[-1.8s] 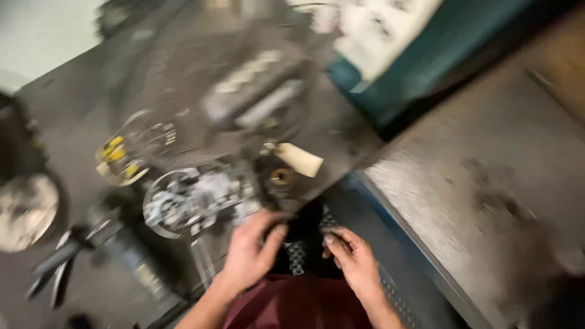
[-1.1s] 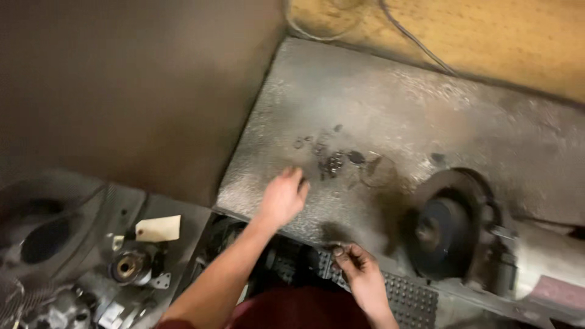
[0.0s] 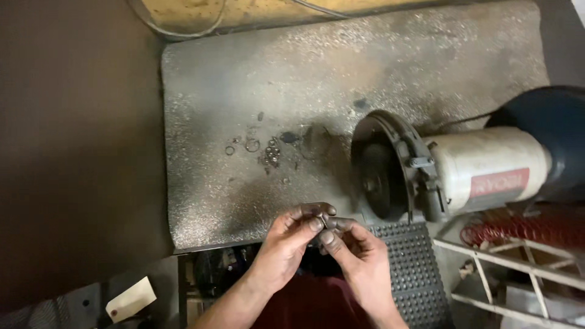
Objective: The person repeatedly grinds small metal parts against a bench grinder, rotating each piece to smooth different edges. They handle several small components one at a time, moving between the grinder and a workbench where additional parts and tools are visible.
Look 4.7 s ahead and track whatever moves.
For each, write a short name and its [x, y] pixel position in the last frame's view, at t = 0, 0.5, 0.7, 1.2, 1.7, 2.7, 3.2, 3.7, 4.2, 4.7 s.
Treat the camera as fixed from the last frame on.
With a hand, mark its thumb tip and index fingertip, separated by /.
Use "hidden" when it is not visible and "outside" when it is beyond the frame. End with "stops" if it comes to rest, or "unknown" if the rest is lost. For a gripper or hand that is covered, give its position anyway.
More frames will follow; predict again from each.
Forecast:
small metal bolt: [324, 221] [376, 233] [383, 230] [381, 225] [383, 225] [384, 226] stops
left hand: [320, 222]/[327, 211] [370, 232]/[370, 236] [379, 231]/[379, 225] [377, 227]/[374, 227] [377, 227]/[374, 231] [381, 228]/[377, 234] [382, 229]/[380, 232] [386, 231]/[384, 228] stops
right hand: [324, 237]/[323, 228] [380, 245]/[381, 249] [390, 241]/[394, 250] [392, 231]/[394, 243] [394, 231]/[397, 244] [394, 235]/[394, 233] [392, 240]/[398, 242] [393, 238]/[394, 243] [398, 233]/[393, 244] [393, 231]/[390, 245]

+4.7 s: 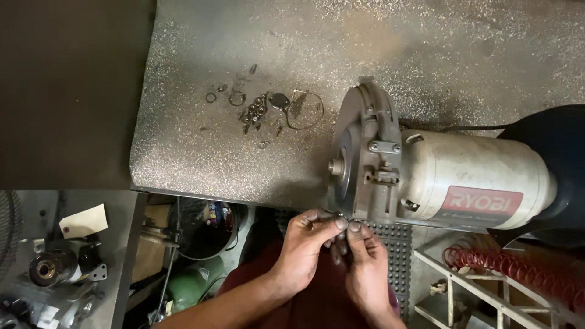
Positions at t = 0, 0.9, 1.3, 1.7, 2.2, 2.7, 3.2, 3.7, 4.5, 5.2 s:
left hand: [344, 223]/[340, 224] [343, 221]/[337, 224] [343, 222]/[339, 220] [345, 220]/[339, 224] [344, 220]/[341, 219] [331, 214]/[329, 220] [336, 219]/[334, 224] [338, 220]/[336, 222] [336, 217]/[332, 224] [337, 218]/[328, 227]
right hand: [351, 226]/[343, 239] [349, 229]/[350, 232] [351, 228]/[349, 239] [355, 226]/[345, 239] [351, 224]/[341, 240] [352, 222]/[347, 238] [358, 219]/[351, 243] [358, 217]/[349, 247] [354, 224]/[352, 234] [357, 225]/[359, 226]

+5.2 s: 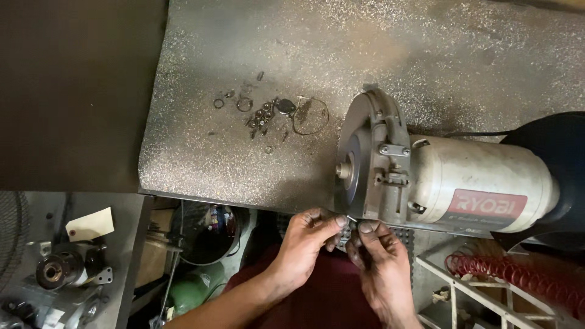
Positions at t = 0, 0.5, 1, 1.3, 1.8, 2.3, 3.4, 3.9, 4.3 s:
small metal bolt: [352, 218] [349, 220] [366, 242] [420, 256] [541, 263] [548, 252] [539, 250] [546, 251] [549, 252]
left hand: [344, 220]/[336, 229] [339, 220]/[337, 224] [359, 240]/[360, 236] [416, 256]/[415, 249] [537, 266]/[532, 257] [538, 257]/[534, 257] [535, 254]/[529, 255] stops
right hand: [364, 227]/[365, 228] [357, 231]/[356, 244] [372, 256]/[379, 262] [429, 270]/[433, 268] [551, 273]/[558, 280] [567, 259]/[568, 266] [549, 256]/[547, 257] [569, 262]/[571, 271] [572, 265]/[574, 269]

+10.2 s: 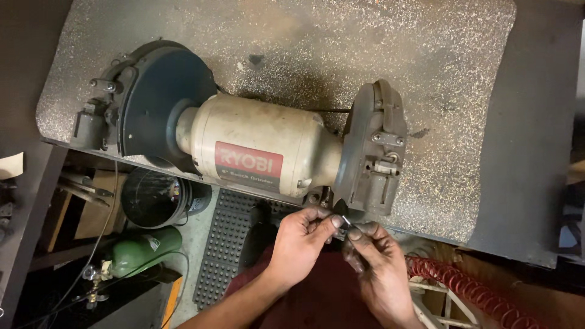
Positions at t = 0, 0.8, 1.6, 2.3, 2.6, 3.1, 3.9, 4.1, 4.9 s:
small metal bolt: [346, 220] [355, 244] [351, 245] [349, 227] [348, 226] [348, 223] [348, 228] [348, 227] [342, 242]
left hand: [338, 220]/[336, 229] [353, 253]/[350, 249] [347, 248]/[344, 243] [346, 230]/[344, 231] [346, 233]/[346, 231] [347, 230]/[346, 231] [347, 233]/[346, 236] [346, 232]/[345, 233] [342, 237]/[340, 245]
right hand: [353, 235]/[355, 233] [362, 248]/[369, 251] [355, 250]/[350, 252] [352, 235]/[353, 232] [352, 238]/[351, 235] [352, 239]/[351, 231] [351, 246]/[356, 240] [354, 243]/[351, 242] [347, 248]/[352, 251]

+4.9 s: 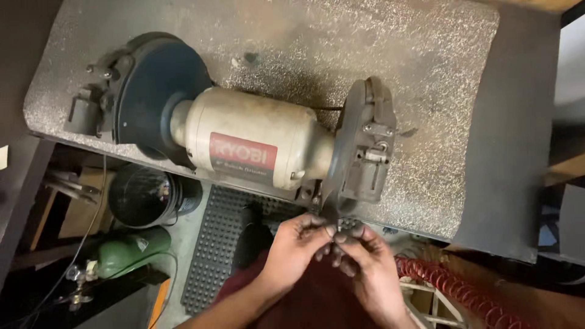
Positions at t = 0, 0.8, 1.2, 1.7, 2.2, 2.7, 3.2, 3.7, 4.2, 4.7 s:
small metal bolt: [334, 233] [338, 214] [341, 229] [338, 213] [339, 226] [339, 222] [339, 213] [343, 219] [341, 222] [338, 214]
left hand: [334, 228]/[331, 236] [335, 217]/[332, 227] [339, 226]/[333, 229] [335, 218]/[335, 221] [337, 228]/[337, 230] [335, 224]/[336, 228] [335, 218]/[334, 220] [339, 222]/[338, 225] [337, 228]/[334, 229] [334, 216]/[332, 222]
right hand: [339, 239]/[343, 242] [340, 226]/[348, 231] [340, 236]/[346, 239] [341, 225]/[340, 229] [344, 232]/[344, 237] [342, 233]/[343, 233] [342, 227]/[344, 226] [344, 233]/[345, 230] [339, 235]/[341, 234] [338, 227]/[341, 227]

